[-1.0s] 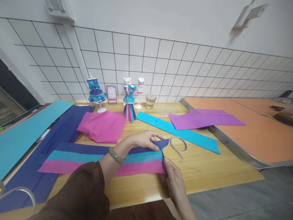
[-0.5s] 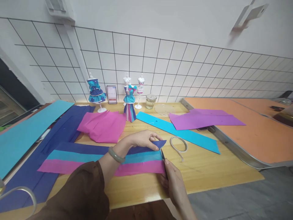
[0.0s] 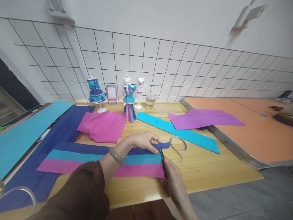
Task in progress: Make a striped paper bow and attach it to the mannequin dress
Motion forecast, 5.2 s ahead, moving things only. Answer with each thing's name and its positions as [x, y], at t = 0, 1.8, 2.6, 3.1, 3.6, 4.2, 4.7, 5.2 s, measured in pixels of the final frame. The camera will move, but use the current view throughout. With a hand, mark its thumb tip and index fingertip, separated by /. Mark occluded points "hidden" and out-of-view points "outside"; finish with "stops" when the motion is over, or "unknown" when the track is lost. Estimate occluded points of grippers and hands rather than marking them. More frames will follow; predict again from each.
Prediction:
small striped paper piece: hidden [157, 149] [162, 135] [165, 126] [149, 132] [143, 144] [138, 141] [141, 143]
yellow and black snips: [163, 159] [196, 151] stops
left hand: [159, 155]/[164, 148] [152, 148]/[156, 139] [154, 136]/[157, 130] [155, 136]/[157, 132] [147, 120]/[149, 124] [145, 143]/[145, 136] [140, 136]/[138, 138] [143, 143]/[142, 140]
right hand: [164, 158]/[157, 159] [190, 152]/[195, 148] [157, 141]/[156, 136] [167, 124]/[166, 120] [152, 128]/[151, 123] [144, 136]/[142, 134] [148, 131]/[142, 138] [143, 138]/[144, 140]

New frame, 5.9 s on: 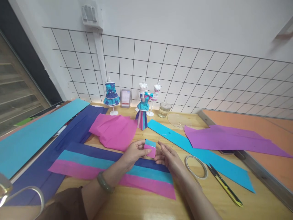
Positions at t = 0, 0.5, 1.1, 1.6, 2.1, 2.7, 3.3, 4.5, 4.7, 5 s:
small striped paper piece: [150, 148] [151, 147] [149, 146] [149, 147] [146, 148] [153, 154] [153, 156] [148, 147] stops
left hand: [153, 151]/[153, 146] [155, 152]/[154, 144] [153, 152]/[152, 144] [153, 152]/[152, 144] [150, 148]/[149, 144] [152, 153]/[151, 144] [156, 157]/[156, 157] [152, 151]/[152, 145] stops
right hand: [160, 146]/[157, 142] [156, 154]/[158, 138] [153, 157]/[152, 155] [152, 158]/[150, 154] [151, 161]/[149, 157] [161, 149]/[161, 144] [161, 148]/[160, 140] [154, 157]/[151, 154] stops

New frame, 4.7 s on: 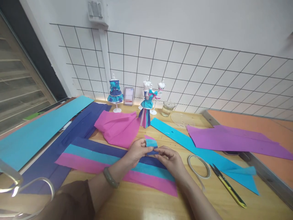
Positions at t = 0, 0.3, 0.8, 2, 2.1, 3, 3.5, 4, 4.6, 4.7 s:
small striped paper piece: [151, 144] [151, 145] [152, 143] [154, 145] [154, 145] [145, 139] [147, 140] [147, 141] [145, 139] [145, 139]
yellow and black snips: [228, 185] [228, 185] [228, 185] [228, 185] [228, 185] [228, 185] [224, 178] [181, 156] [161, 154] [161, 153]
left hand: [156, 148]/[155, 144] [155, 148]/[155, 145] [156, 149]/[155, 143] [152, 144]/[152, 141] [151, 143]/[153, 141] [149, 139]/[148, 141] [150, 141]/[145, 144] [152, 143]/[151, 142] [151, 139]/[149, 142] [151, 140]/[149, 142]
right hand: [156, 155]/[153, 151] [156, 155]/[153, 151] [156, 155]/[153, 152] [161, 150]/[160, 146] [161, 150]/[160, 146] [177, 149]/[175, 145] [232, 189]/[225, 184] [182, 150]/[178, 153] [162, 147]/[156, 153] [161, 146]/[156, 153]

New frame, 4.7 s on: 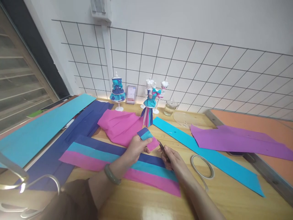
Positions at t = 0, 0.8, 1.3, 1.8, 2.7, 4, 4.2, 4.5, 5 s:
left hand: [154, 139]/[152, 142] [155, 140]/[153, 143] [156, 141]/[153, 144] [155, 141]/[152, 145] [155, 141]/[152, 145] [155, 141]/[153, 144] [155, 140]/[153, 143] [157, 144]/[155, 145] [157, 144]/[155, 147]
right hand: [165, 146]/[159, 152] [164, 146]/[159, 154] [163, 147]/[159, 154] [164, 147]/[159, 154] [164, 146]/[159, 153] [164, 146]/[160, 154] [165, 146]/[160, 153] [164, 146]/[166, 159] [164, 146]/[167, 160]

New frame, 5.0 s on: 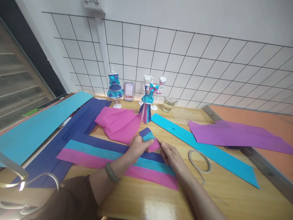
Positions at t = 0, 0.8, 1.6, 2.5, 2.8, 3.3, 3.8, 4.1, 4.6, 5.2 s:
small striped paper piece: [149, 138] [150, 139] [150, 140] [153, 143] [150, 139] [147, 135] [152, 140] [153, 141] [154, 141] [155, 141]
yellow and black snips: [163, 148] [162, 148] [165, 147] [168, 146] [173, 142] [177, 147] [181, 149] stops
left hand: [155, 140]/[153, 143] [155, 140]/[153, 144] [156, 141]/[155, 144] [158, 144]/[157, 147] [154, 138]/[153, 141] [150, 135]/[152, 139] [155, 139]/[154, 146] [156, 139]/[154, 145] [158, 150]/[157, 147] [158, 148]/[158, 147]
right hand: [162, 142]/[165, 155] [161, 142]/[165, 155] [166, 140]/[166, 154] [159, 145]/[159, 148] [168, 140]/[168, 135] [174, 145]/[173, 141] [160, 151]/[157, 149] [160, 152]/[156, 149] [160, 153]/[157, 151] [160, 150]/[159, 151]

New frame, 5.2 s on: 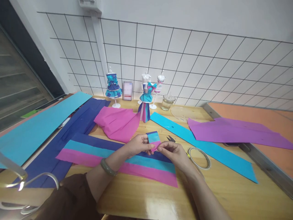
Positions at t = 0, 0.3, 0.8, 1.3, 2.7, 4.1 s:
right hand: [159, 148]/[158, 149] [159, 147]/[159, 149] [160, 147]/[159, 149] [160, 147]/[159, 148] [160, 146]/[159, 145] [162, 145]/[158, 142]

